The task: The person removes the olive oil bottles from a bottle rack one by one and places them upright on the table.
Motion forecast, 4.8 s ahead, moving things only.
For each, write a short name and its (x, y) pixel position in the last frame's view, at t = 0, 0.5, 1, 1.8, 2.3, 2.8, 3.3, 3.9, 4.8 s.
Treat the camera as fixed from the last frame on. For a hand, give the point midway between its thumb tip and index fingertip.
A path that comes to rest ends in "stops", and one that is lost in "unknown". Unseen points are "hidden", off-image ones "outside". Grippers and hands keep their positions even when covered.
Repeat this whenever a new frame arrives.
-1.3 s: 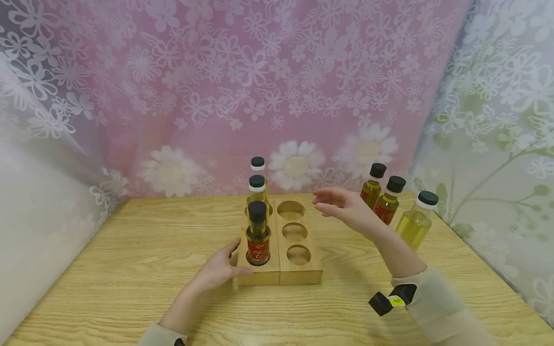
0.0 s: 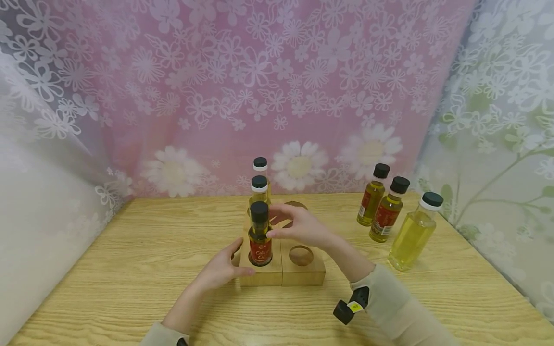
olive oil bottle with red label: (260, 238) (260, 238) (260, 237) (266, 230) (286, 213) (316, 197) (335, 191) (333, 196) (332, 197)
right hand: (269, 222) (264, 231) (261, 234) (270, 221) (291, 204) (321, 189) (340, 181) (339, 184) (337, 187)

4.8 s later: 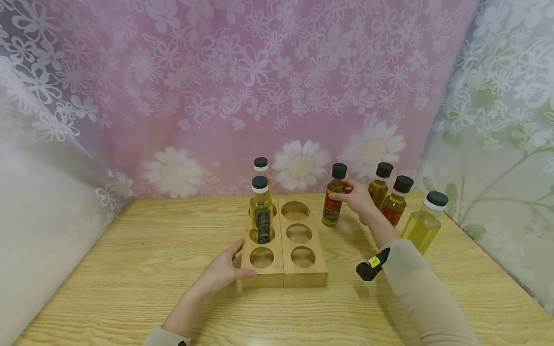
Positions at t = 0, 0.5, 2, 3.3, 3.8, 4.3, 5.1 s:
olive oil bottle with black label and white collar: (261, 212) (261, 212) (261, 212) (260, 213) (260, 212) (263, 209) (279, 193)
right hand: (339, 187) (339, 187) (312, 190) (269, 204) (267, 204) (269, 199) (287, 181)

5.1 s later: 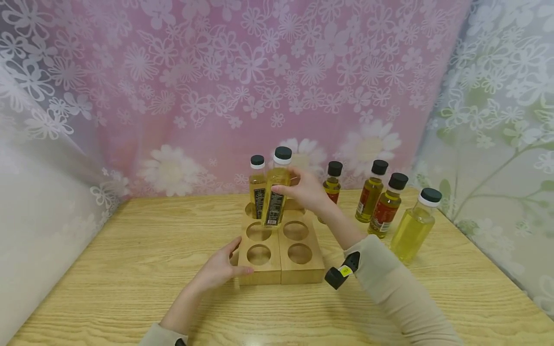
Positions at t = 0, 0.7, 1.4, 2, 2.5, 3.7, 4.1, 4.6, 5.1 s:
olive oil bottle with black label and white collar: (276, 190) (310, 184) (336, 194) (338, 206) stops
right hand: (283, 178) (319, 171) (345, 180) (347, 191) (346, 196) (350, 195) (353, 198) (357, 200) (336, 196)

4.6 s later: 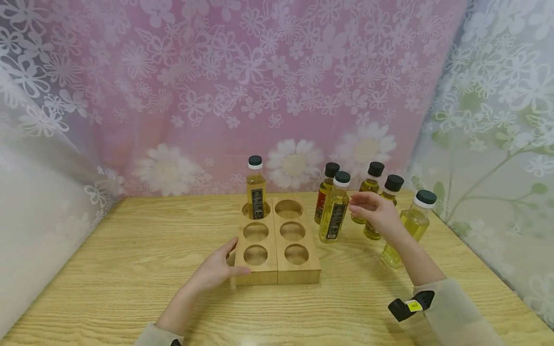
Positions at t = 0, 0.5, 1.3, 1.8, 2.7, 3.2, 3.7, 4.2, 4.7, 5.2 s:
olive oil bottle with black label and white collar: (256, 189) (256, 189) (256, 189) (256, 189) (256, 190) (256, 190) (259, 189) (262, 180) (274, 177) (289, 185)
right hand: (354, 201) (333, 197) (291, 184) (274, 178) (262, 178) (261, 180) (264, 181) (270, 169) (281, 166) (297, 173)

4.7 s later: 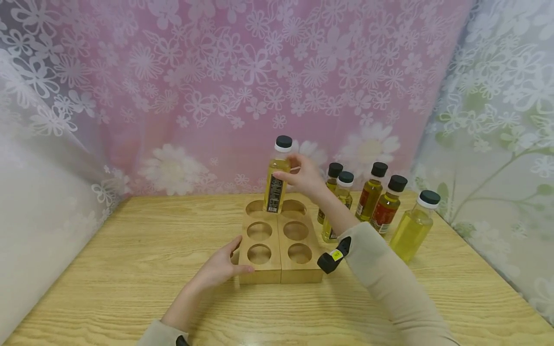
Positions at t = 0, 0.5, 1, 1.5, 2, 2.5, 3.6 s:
olive oil bottle with black label and white collar: (278, 177) (293, 184) (320, 191) (342, 204) (352, 224) (352, 237) (355, 238)
right hand: (285, 166) (301, 173) (328, 182) (352, 194) (361, 216) (363, 227) (366, 228)

